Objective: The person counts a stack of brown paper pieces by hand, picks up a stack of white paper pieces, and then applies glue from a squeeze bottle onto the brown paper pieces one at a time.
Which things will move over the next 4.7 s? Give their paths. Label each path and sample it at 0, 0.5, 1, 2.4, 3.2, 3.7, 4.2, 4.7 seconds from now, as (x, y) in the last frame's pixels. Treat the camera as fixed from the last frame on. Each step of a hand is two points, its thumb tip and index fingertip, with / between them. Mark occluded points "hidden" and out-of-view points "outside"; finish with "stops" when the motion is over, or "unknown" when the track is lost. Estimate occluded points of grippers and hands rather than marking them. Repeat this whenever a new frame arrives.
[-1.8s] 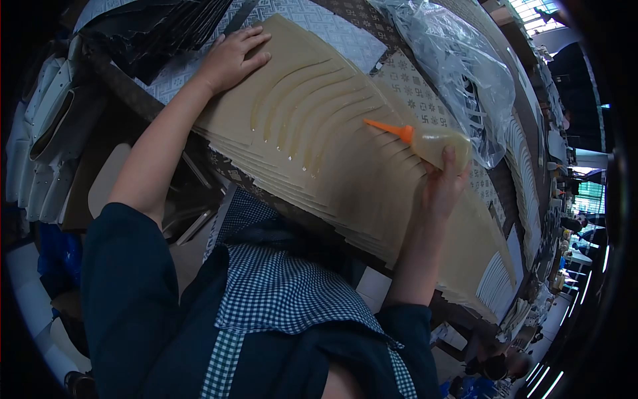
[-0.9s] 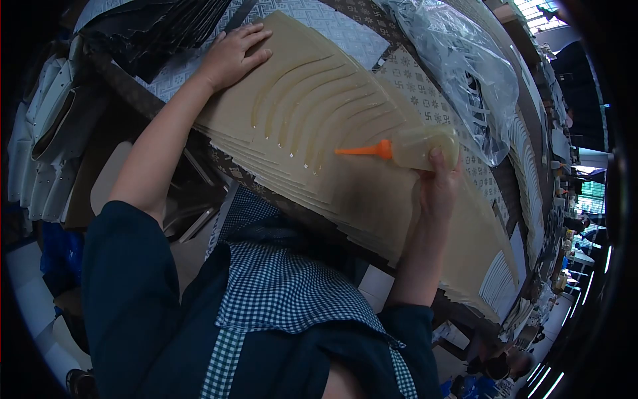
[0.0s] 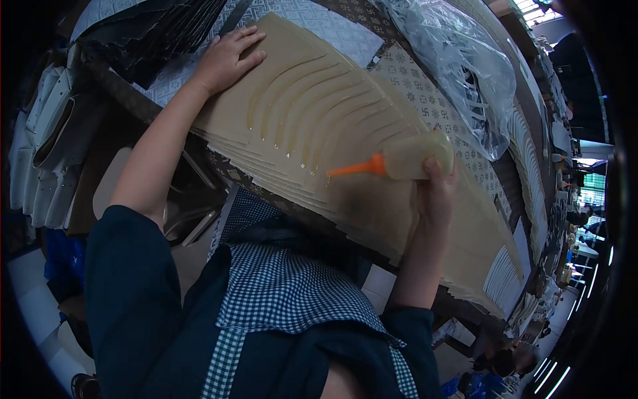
glue squeeze bottle with orange nozzle: (409, 158) (456, 148) (448, 151) (420, 163) (423, 162) (460, 161) (448, 159) (438, 162)
right hand: (431, 159)/(437, 134) (474, 158)/(481, 152) (465, 158)/(474, 152) (439, 166)/(447, 143) (445, 167)/(452, 148) (477, 170)/(486, 164) (466, 166)/(473, 158) (455, 167)/(463, 154)

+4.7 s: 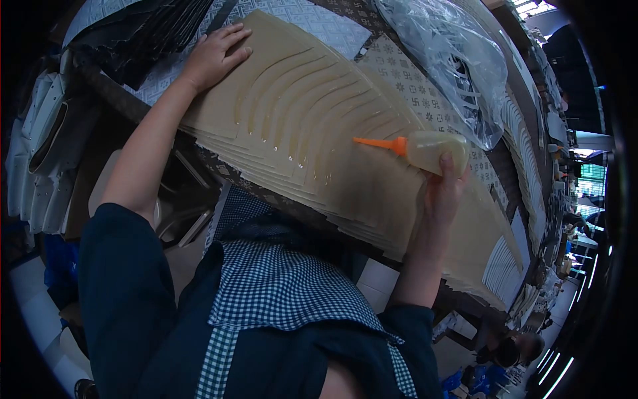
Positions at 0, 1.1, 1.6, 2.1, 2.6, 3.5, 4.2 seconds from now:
glue squeeze bottle with orange nozzle: (429, 151) (416, 174) (462, 161) (455, 159) (445, 159) (429, 173) (429, 173)
right hand: (446, 154)/(455, 141) (437, 177)/(443, 146) (480, 169)/(484, 163) (471, 166)/(477, 161) (462, 165)/(468, 155) (447, 176)/(455, 152) (449, 178)/(456, 154)

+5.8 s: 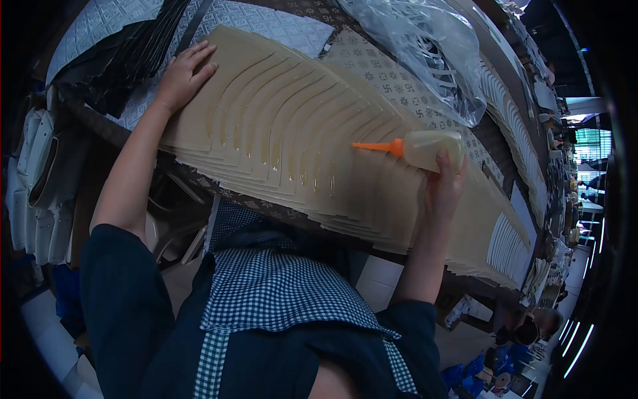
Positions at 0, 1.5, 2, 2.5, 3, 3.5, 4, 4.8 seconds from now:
glue squeeze bottle with orange nozzle: (425, 150) (445, 154) (451, 153) (440, 154) (433, 159) (427, 170) (428, 181) (460, 162)
right hand: (443, 152)/(451, 138) (461, 162)/(464, 152) (466, 157)/(473, 154) (457, 157)/(463, 151) (450, 160)/(455, 149) (447, 170)/(453, 148) (447, 185)/(451, 154) (476, 168)/(483, 163)

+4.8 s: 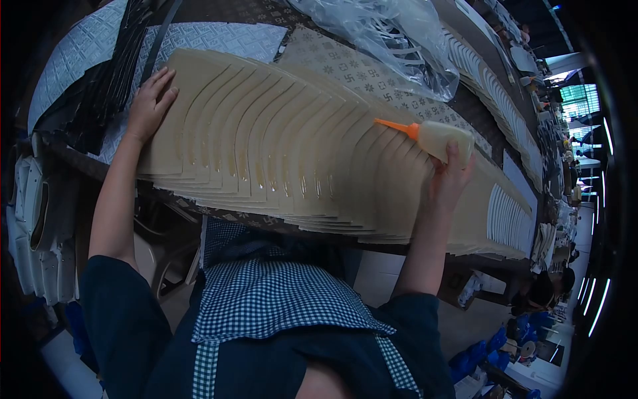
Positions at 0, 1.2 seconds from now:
glue squeeze bottle with orange nozzle: (437, 139) (415, 152)
right hand: (454, 142)/(462, 136) (435, 150)/(440, 133)

